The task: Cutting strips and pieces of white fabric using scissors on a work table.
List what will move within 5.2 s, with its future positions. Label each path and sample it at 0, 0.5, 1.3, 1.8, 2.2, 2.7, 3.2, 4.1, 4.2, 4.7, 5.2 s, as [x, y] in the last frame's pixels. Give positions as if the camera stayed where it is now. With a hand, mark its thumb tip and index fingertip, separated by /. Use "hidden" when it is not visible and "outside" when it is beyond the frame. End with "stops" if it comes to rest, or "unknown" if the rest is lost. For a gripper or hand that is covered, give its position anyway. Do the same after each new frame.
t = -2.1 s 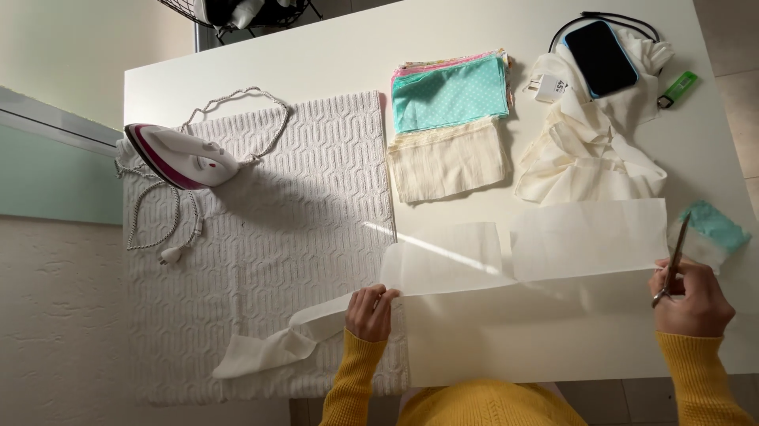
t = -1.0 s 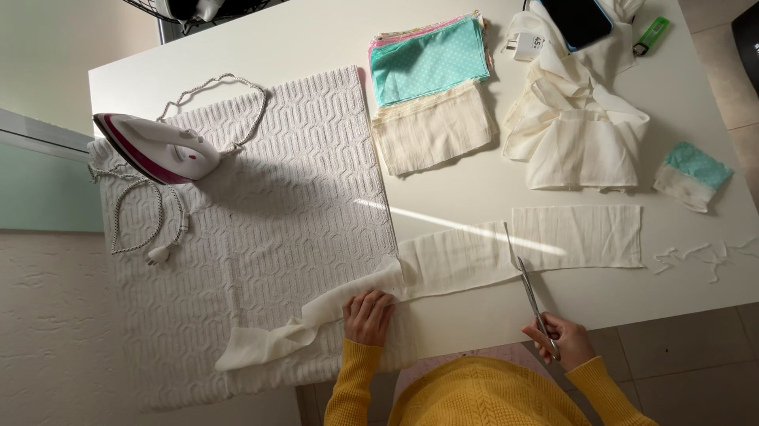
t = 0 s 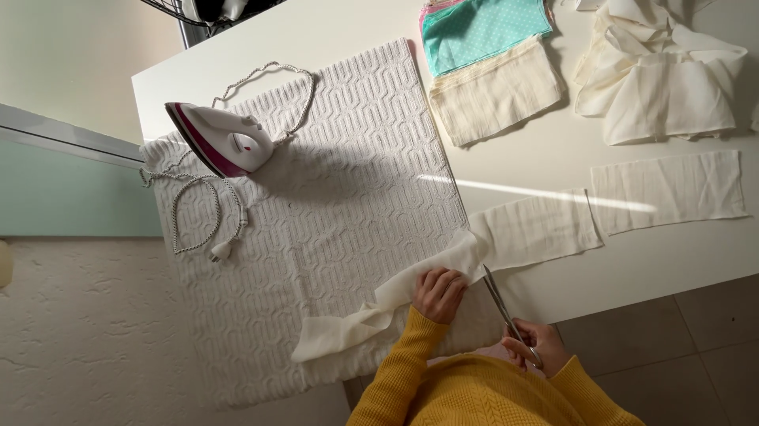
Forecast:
metal scissors: [508, 317] [498, 302] [501, 306] [500, 303] [544, 308] [661, 216] [698, 189] [745, 177] [735, 179] [744, 175] [711, 205]
white fabric rectangle: [536, 228] [536, 228] [536, 228] [536, 228] [536, 228] [536, 228] [624, 182] [655, 181] [652, 184] [652, 180] [650, 192]
left hand: [463, 286]/[462, 280] [460, 286]/[457, 278] [456, 280]/[453, 274] [454, 281]/[452, 276] [414, 270]/[412, 268] [494, 241]/[477, 238] [623, 204]/[603, 181] [598, 198]/[612, 165] [593, 204]/[604, 171] [588, 206]/[585, 175] [599, 220]/[599, 215]
right hand: [504, 338]/[507, 344] [491, 324]/[498, 329] [490, 327]/[503, 333] [490, 328]/[501, 333] [527, 334]/[532, 333] [656, 229]/[677, 209] [658, 219]/[680, 212] [710, 196]/[737, 191] [704, 199]/[727, 194] [716, 198]/[751, 187] [710, 216]/[723, 204]

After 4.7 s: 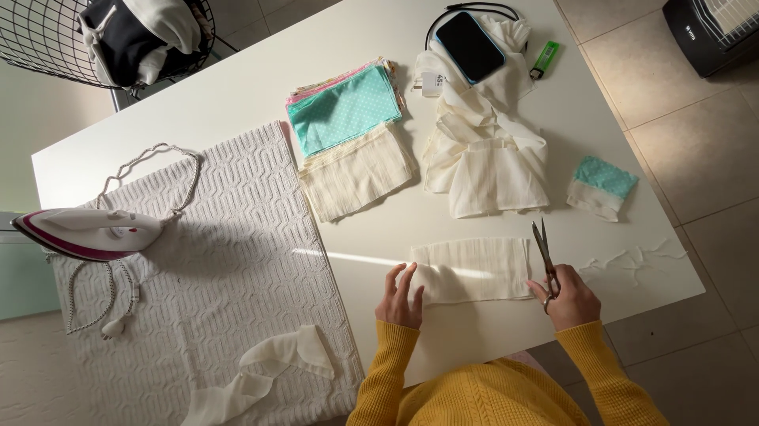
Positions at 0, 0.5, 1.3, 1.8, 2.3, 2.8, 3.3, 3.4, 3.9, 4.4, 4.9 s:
metal scissors: [548, 265] [528, 290] [398, 127] [384, 176] [318, 318] [434, 242] [520, 258] [517, 295] [441, 326] [441, 325] [474, 327]
white fabric rectangle: [472, 270] [468, 283] [362, 186] [355, 179] stops
white fabric rectangle: [291, 351] [291, 351] [291, 351] [291, 351] [295, 368] [383, 289] [467, 267] [473, 273] stops
white fabric rectangle: [223, 400] [223, 400] [223, 400] [223, 400] [223, 413] [307, 338] [384, 315] [384, 323] [383, 328] [380, 326] [395, 327]
left hand: [423, 292]/[416, 266] [424, 310]/[422, 306] [312, 192]/[310, 192] [368, 321]/[369, 314] [262, 399]/[228, 400] [282, 365]/[280, 363] [365, 328]/[366, 324] [368, 340]/[369, 344] [395, 353]/[399, 331] [399, 356]/[402, 335] [386, 317]/[382, 308]
right hand: [530, 284]/[552, 276] [528, 300]/[534, 290] [391, 149]/[400, 136] [360, 200]/[366, 189] [314, 350]/[317, 332] [416, 281]/[426, 267] [519, 283]/[527, 269] [492, 325]/[506, 309] [426, 350]/[440, 353] [424, 348]/[440, 352] [492, 359]/[480, 327]

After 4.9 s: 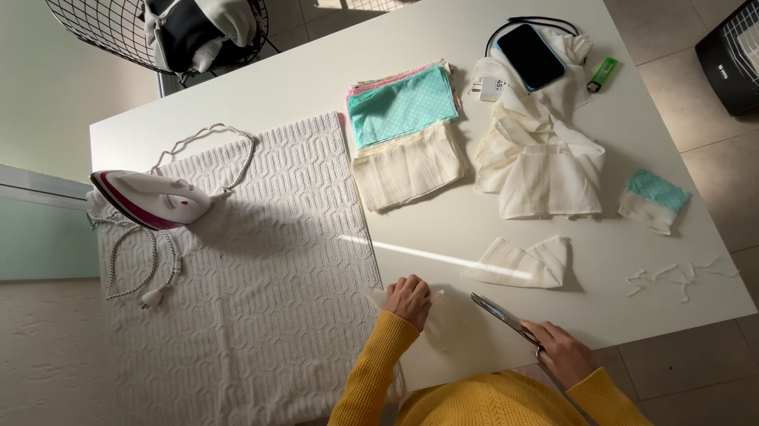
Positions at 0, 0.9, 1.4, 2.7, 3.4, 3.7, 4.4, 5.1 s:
white fabric rectangle: [522, 263] [536, 235] [496, 253] [492, 223] [493, 234] [429, 191] hidden hidden
white fabric rectangle: [436, 314] [454, 318] [433, 295] [487, 259] [482, 224] [424, 189] [406, 169] [406, 169]
crumpled heap of white fabric: [540, 162] [540, 162] [540, 162] [540, 162] [540, 162] [540, 162] [529, 166] [515, 150]
left hand: [430, 302]/[426, 293] [510, 242]/[522, 232] [416, 262]/[423, 257] [442, 230]/[437, 240] [455, 230]/[449, 220] [387, 193]/[381, 190] [452, 169]/[444, 140] [469, 262]/[466, 262]
right hand: [533, 352]/[522, 320] [551, 248]/[558, 219] [531, 293]/[534, 273] [533, 247]/[543, 265] [486, 232]/[489, 195] [464, 171]/[466, 165] [549, 162]/[560, 148] [533, 228]/[532, 180]

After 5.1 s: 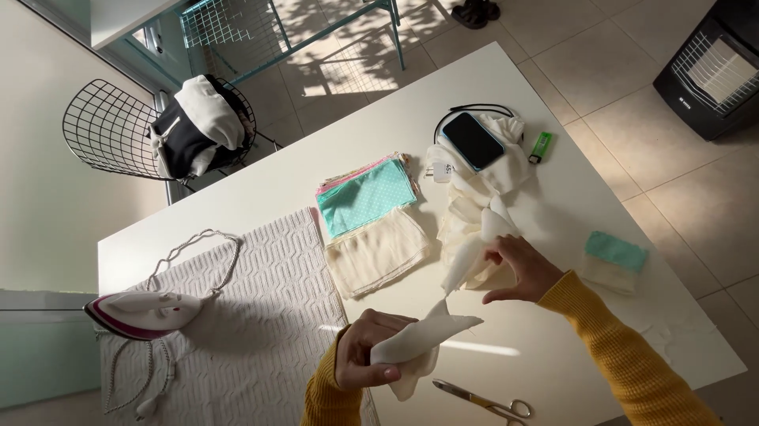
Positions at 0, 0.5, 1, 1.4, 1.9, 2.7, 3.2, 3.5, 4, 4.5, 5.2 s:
metal scissors: [486, 404] [486, 404] [486, 404] [486, 404] [492, 396] [497, 402] [496, 377] [486, 367] [499, 337] [522, 298] [565, 351]
white fabric rectangle: [415, 346] outside outside outside outside stops
white fabric rectangle: [470, 254] [377, 339] outside [281, 386] [281, 395] [303, 384] [303, 384] [303, 384] [313, 385] [344, 398] [380, 416]
white fabric rectangle: hidden [448, 273] [335, 368] [337, 380] [347, 387] [384, 377] [392, 369] [388, 370] [423, 388] [443, 384] [385, 378]
crumpled heap of white fabric: [477, 225] [473, 222] [481, 230] [496, 250] [489, 241] stops
right hand: [487, 311]/[480, 263] [447, 300]/[437, 282] [535, 230]/[523, 235] [573, 290]/[558, 297] [491, 419]/[499, 393] [506, 424]/[489, 418] [495, 413]/[501, 408] [479, 396]/[488, 393] [470, 367]/[483, 351] [492, 331]/[514, 326] [549, 384]/[555, 365]

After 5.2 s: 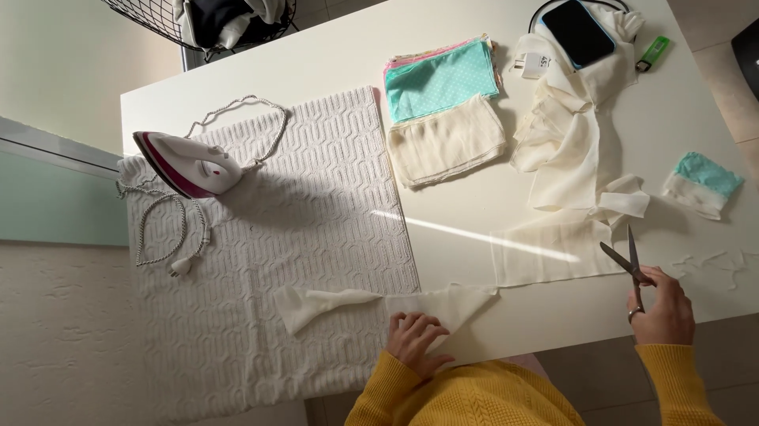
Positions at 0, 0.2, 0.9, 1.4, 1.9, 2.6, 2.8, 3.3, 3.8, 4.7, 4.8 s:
metal scissors: [634, 272] [574, 333] [519, 321] [513, 317] [514, 293] [660, 255] [684, 251] [563, 326] [518, 318] [489, 319] [489, 319]
white fabric rectangle: [318, 305] [318, 305] [318, 305] [318, 305] [318, 305] [409, 302] [385, 267] [409, 296] [414, 295] [458, 323] [457, 323]
white fabric rectangle: [445, 310] [461, 310] [459, 319] [462, 322] [455, 320] [559, 285] [563, 273] [550, 263] stops
left hand: [451, 356]/[444, 333] [447, 306]/[441, 291] [466, 301]/[468, 302] [471, 306]/[473, 305] [486, 310]/[481, 309] [396, 287]/[392, 284] [358, 282]/[359, 281] [471, 288]/[468, 274] [488, 290]/[485, 289] [467, 301]/[469, 300] [467, 301]/[468, 301]
right hand: [629, 294]/[644, 276] [554, 352]/[569, 359] [514, 340]/[519, 346] [511, 341]/[522, 346] [495, 315]/[497, 280] [628, 284]/[650, 279] [641, 278]/[661, 269] [550, 344]/[558, 346] [513, 334]/[516, 344] [481, 355]/[493, 329] [481, 353]/[494, 329]

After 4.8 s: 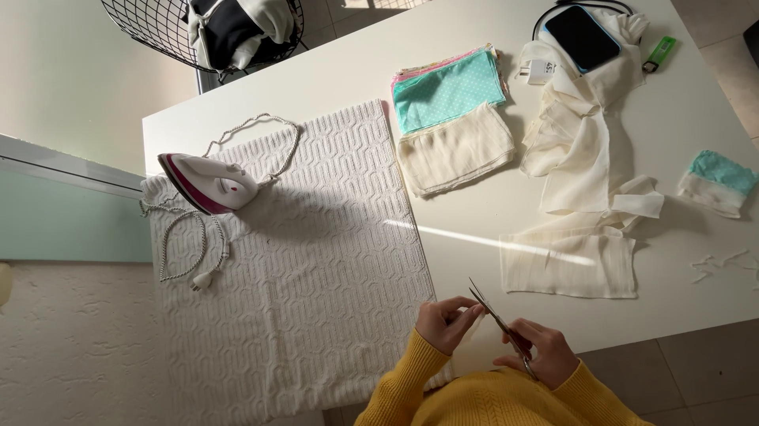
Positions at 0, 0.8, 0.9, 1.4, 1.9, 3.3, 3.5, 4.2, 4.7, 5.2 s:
metal scissors: [502, 327] [471, 296] stops
white fabric rectangle: [470, 331] [450, 334] [448, 345] [465, 217] [480, 167] [465, 144] [465, 144] [465, 144] hidden hidden
white fabric rectangle: [568, 267] [568, 267] [568, 267] [568, 267] [568, 267] [572, 252] [578, 256] [541, 219] [460, 148] [451, 143]
left hand: [479, 309]/[480, 309] [470, 310]/[470, 303] [477, 320]/[474, 305] [418, 226]/[412, 228] [473, 169]/[469, 135] [549, 293]/[547, 276] [542, 282]/[542, 274] [494, 240]/[494, 237] [413, 157]/[412, 158] [524, 297]/[529, 280]
right hand: [495, 362]/[507, 337] [480, 335]/[484, 301] [466, 340]/[467, 293] [497, 182]/[497, 175] [472, 157]/[472, 151] [628, 288]/[633, 270] [635, 273]/[639, 263] [536, 182]/[543, 168] [483, 111]/[489, 104] [586, 193]/[587, 186]

